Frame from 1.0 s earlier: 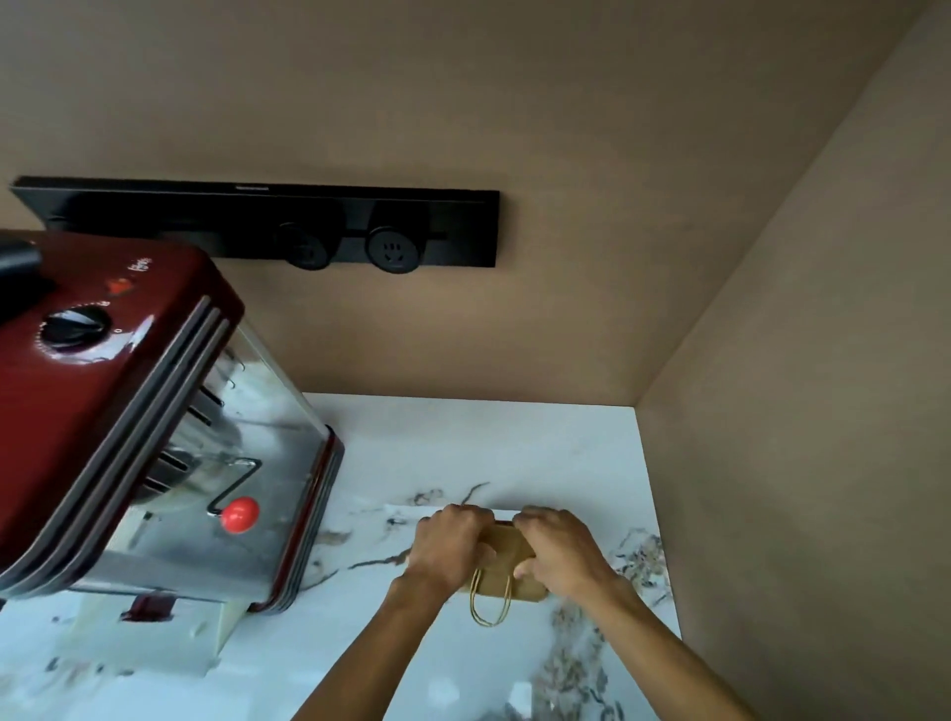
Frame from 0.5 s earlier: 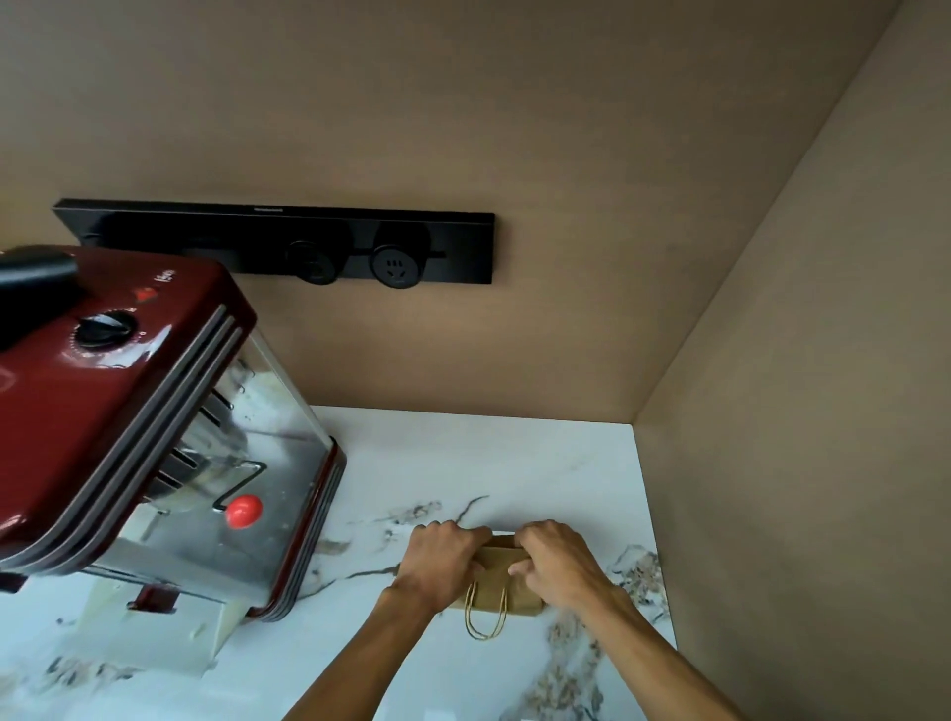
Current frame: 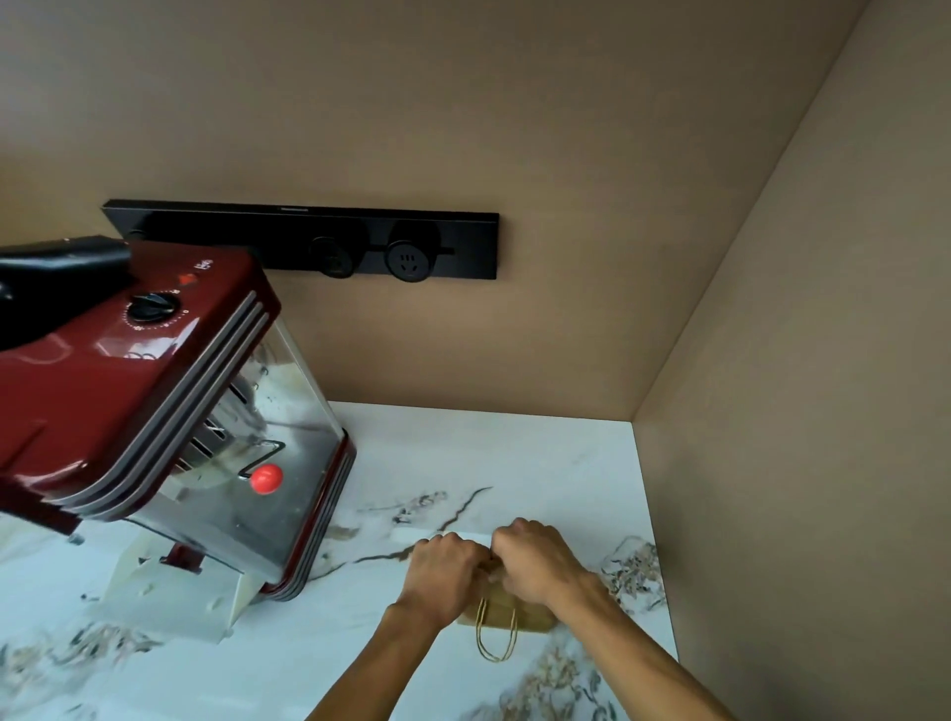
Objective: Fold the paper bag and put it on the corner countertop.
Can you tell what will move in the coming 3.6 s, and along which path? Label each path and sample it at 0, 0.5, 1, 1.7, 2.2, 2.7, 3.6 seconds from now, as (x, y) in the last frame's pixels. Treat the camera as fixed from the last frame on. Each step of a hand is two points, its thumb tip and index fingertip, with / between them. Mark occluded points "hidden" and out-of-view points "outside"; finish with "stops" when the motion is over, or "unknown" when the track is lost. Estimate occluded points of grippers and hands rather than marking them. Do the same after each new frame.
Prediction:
left hand: (472, 562)/(481, 556) (460, 562)/(463, 564) (467, 564)/(464, 566) (446, 567)/(453, 569) (450, 597)/(454, 579) (455, 609)/(460, 585) (439, 598)/(452, 589)
right hand: (496, 565)/(504, 555) (508, 568)/(519, 564) (539, 573)/(536, 584) (514, 573)/(529, 580) (509, 619)/(511, 582) (515, 618)/(515, 588) (525, 596)/(516, 595)

